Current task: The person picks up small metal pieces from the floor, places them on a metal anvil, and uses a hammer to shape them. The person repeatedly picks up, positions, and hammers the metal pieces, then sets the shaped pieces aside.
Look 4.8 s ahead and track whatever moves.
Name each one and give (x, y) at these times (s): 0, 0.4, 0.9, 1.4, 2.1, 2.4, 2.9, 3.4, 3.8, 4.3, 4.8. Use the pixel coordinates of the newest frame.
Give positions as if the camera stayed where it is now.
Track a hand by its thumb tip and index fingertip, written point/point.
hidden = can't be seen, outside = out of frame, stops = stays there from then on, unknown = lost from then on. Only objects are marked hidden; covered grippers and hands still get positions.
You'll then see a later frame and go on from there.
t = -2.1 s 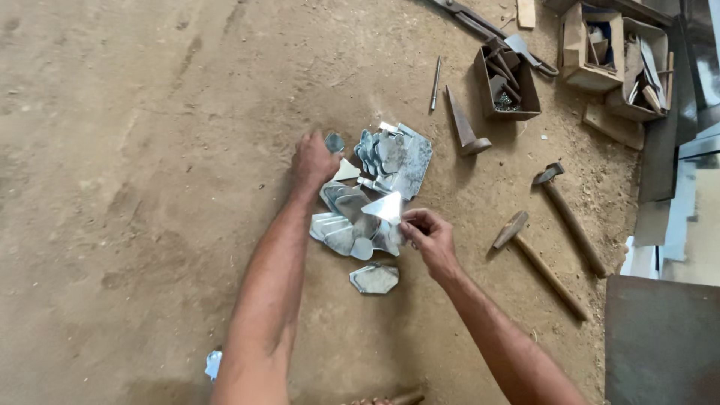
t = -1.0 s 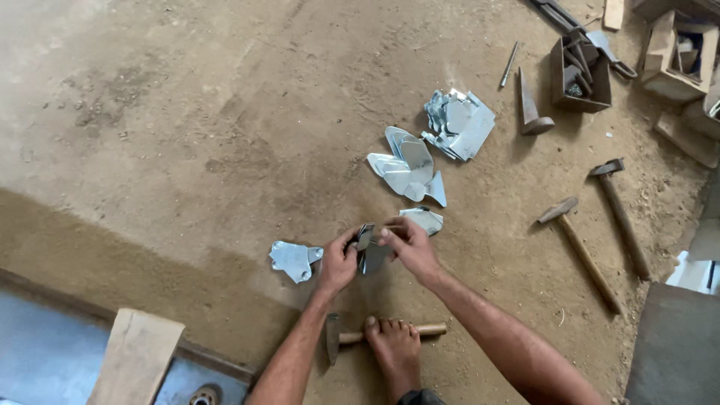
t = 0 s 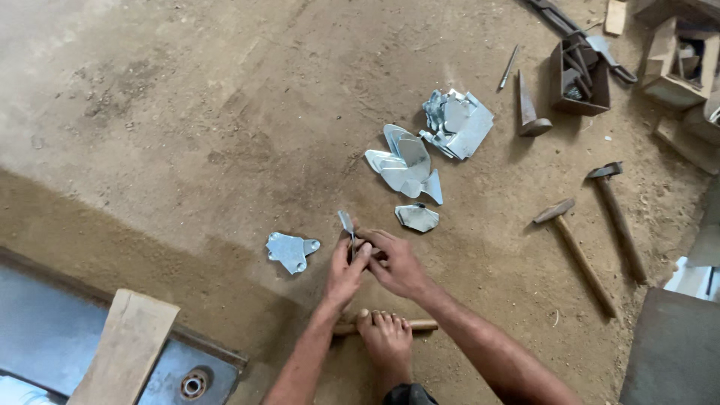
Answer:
spade-tipped triangular metal piece: (351, 236) (372, 242) (359, 255) (360, 263) (359, 269) stops
spade-tipped triangular metal piece: (425, 188) (425, 188) (425, 188) (425, 196) (364, 250) (352, 252) (347, 206) stops
polygonal metal plates with tab: (417, 218) (417, 218) (417, 218) (417, 218) (417, 218) (417, 218) (417, 218) (416, 219) (376, 247) (108, 397) outside
left hand: (367, 245)/(364, 226) (372, 253)/(387, 241) (358, 264)/(355, 257) (354, 269)/(350, 264) (366, 260)/(369, 247) (357, 259)/(353, 242) (359, 270)/(343, 251) (395, 369)/(394, 348) outside/(132, 364) outside/(69, 393) (136, 404)/(84, 383)
right hand: (365, 255)/(360, 232) (383, 237)/(376, 228) (368, 258)/(367, 252) (432, 189)/(427, 175) (362, 285)/(374, 246) (358, 282)/(363, 264) (355, 202)/(360, 197) (417, 223)/(419, 203) (380, 239)/(383, 227) (145, 368)/(128, 364) (146, 371)/(127, 367)

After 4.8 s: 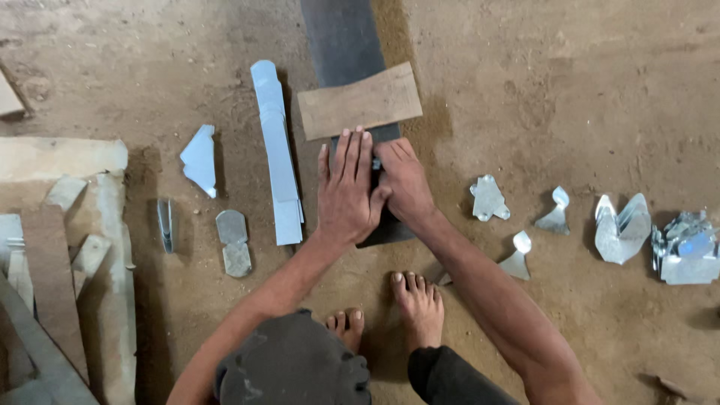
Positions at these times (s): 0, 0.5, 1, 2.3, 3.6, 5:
wooden-handled hammer: (446, 279) (446, 279) (475, 290) (397, 193) hidden hidden
polygonal metal plates with tab: (376, 164) (379, 212) (347, 173) (348, 176) (411, 255) (407, 258)
left hand: (391, 186)/(364, 137) (352, 177)/(365, 182) (337, 168)/(337, 168) (341, 170)/(336, 175) (411, 291)/(405, 240) (406, 291)/(398, 236)
right hand: (382, 170)/(378, 155) (394, 208)/(377, 198) (467, 298)/(480, 286) (399, 218)/(416, 221) (407, 280)/(404, 228) (410, 279)/(403, 228)

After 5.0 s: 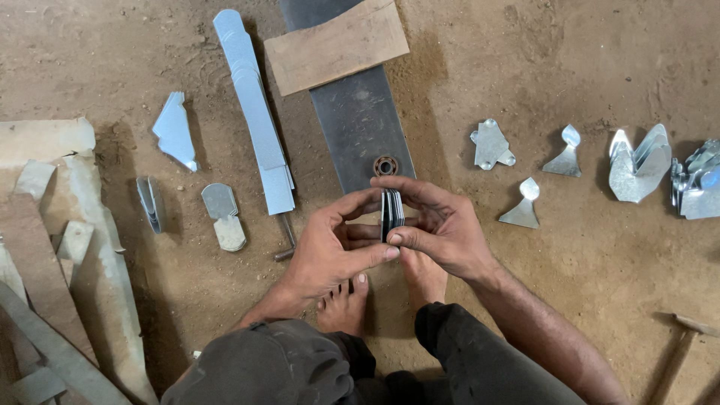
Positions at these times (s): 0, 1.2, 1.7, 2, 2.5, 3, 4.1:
polygonal metal plates with tab: (387, 214) (376, 216) (373, 216) (370, 211) (369, 206) (335, 202) (205, 236)
polygonal metal plates with tab: (397, 210) (390, 213) (390, 211) (387, 206) (377, 206) (359, 211) (135, 65)
left hand: (390, 249)/(381, 192) (381, 251)/(379, 196) (379, 250)/(378, 193) (376, 238)/(370, 186) (371, 237)/(361, 186) (348, 226)/(326, 184) (217, 245)/(197, 228)
right hand: (393, 236)/(384, 181) (393, 238)/(383, 184) (390, 232)/(381, 181) (387, 223)/(382, 180) (378, 226)/(374, 187) (370, 213)/(364, 190) (135, 54)/(126, 31)

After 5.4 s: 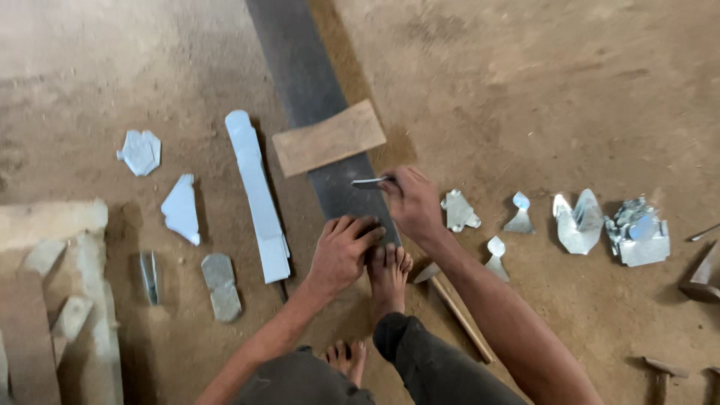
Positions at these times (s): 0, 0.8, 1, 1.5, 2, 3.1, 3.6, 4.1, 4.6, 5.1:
polygonal metal plates with tab: (369, 182) (356, 192) (359, 194) (360, 195) (363, 238) (369, 228) (365, 238) (364, 235) (363, 235) (375, 235)
short steel punch: (275, 324) (275, 324) (275, 324) (275, 324) (275, 324) (275, 324) (275, 324) (282, 294) (317, 236) (368, 220)
left hand: (369, 245)/(380, 228) (344, 207)/(349, 192) (344, 211)/(353, 196) (350, 204)/(354, 195) (352, 231)/(355, 223) (354, 216)/(356, 208) (356, 231)/(356, 222) (293, 295)/(287, 281) (319, 247)/(328, 230) (362, 226)/(376, 213)
right hand: (384, 183)/(387, 177) (371, 201)/(360, 185) (374, 201)/(362, 189) (373, 198)/(366, 191) (371, 225)/(370, 218) (379, 213)/(377, 206) (375, 225)/(373, 220) (374, 224)/(375, 217) (374, 224)/(374, 218) (404, 234)/(414, 217)

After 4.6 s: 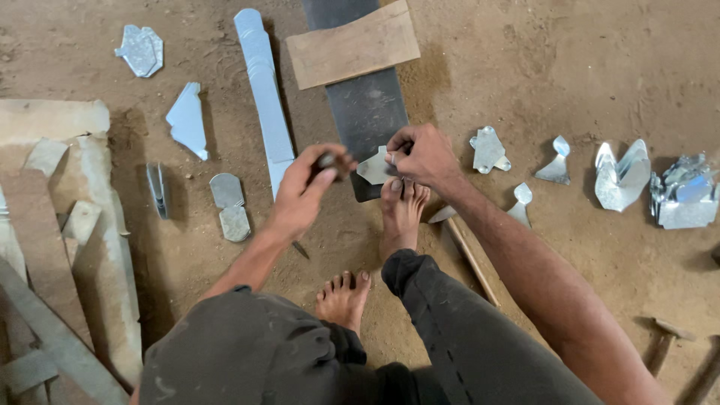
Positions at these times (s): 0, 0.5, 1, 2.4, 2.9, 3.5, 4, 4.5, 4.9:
wooden-handled hammer: (462, 246) (468, 236) (474, 225) (440, 162) (426, 163) (500, 185) (462, 165) (429, 176) (468, 157)
short steel punch: (327, 163) (386, 150) (391, 162) (391, 158) (389, 158) (386, 152) (386, 151) (383, 148) (388, 154)
left hand: (329, 175)/(339, 158) (378, 157)/(394, 144) (380, 162)/(401, 152) (365, 160)/(385, 127) (369, 158)/(381, 120) (377, 154)/(379, 118) (373, 153)/(374, 112) (373, 161)/(390, 131) (373, 155)/(376, 103)
right hand: (390, 157)/(392, 151) (423, 172)/(436, 153) (480, 244)/(477, 239) (445, 202)/(455, 208) (439, 204)/(450, 209) (456, 208)/(465, 223) (473, 209)/(469, 215) (464, 206)/(465, 221) (487, 211)/(485, 229)

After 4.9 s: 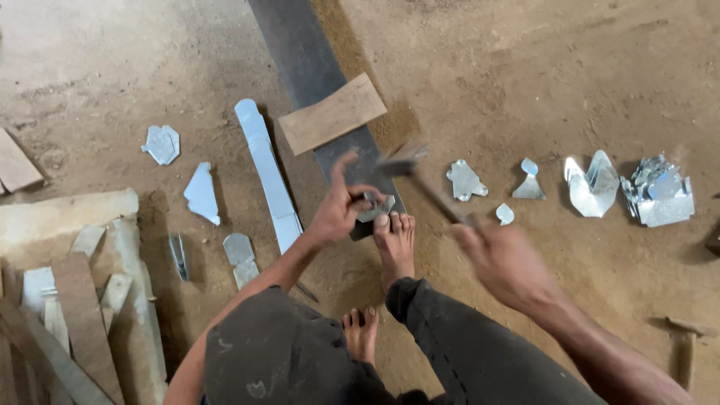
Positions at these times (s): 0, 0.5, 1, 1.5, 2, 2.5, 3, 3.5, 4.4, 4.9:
wooden-handled hammer: (430, 191) (427, 226) (471, 201) (409, 218) (487, 251) (451, 271) (454, 267) (454, 267) (458, 268) (430, 211)
polygonal metal plates with tab: (377, 207) (377, 207) (377, 207) (377, 207) (377, 207) (377, 207) (360, 188) (365, 207) (397, 205) (397, 205)
short steel punch: (368, 199) (363, 203) (364, 192) (364, 200) (368, 202) (350, 199) (328, 195) (352, 195) (390, 194) (385, 192)
left hand: (360, 202)/(355, 159) (359, 207)/(361, 161) (361, 199)/(349, 153) (360, 202)/(363, 170) (364, 203)/(365, 182) (369, 230)/(386, 184) (356, 217)/(367, 184) (360, 215)/(375, 209) (387, 197)/(396, 187) (385, 203)/(389, 180)
right hand: (461, 234)/(465, 250) (444, 248)/(461, 257) (466, 250)/(467, 260) (452, 256)/(458, 256) (462, 258)/(465, 265) (466, 294)/(478, 281) (400, 209)/(398, 191) (379, 190)/(372, 180) (390, 237)/(399, 219) (454, 230)/(463, 239)

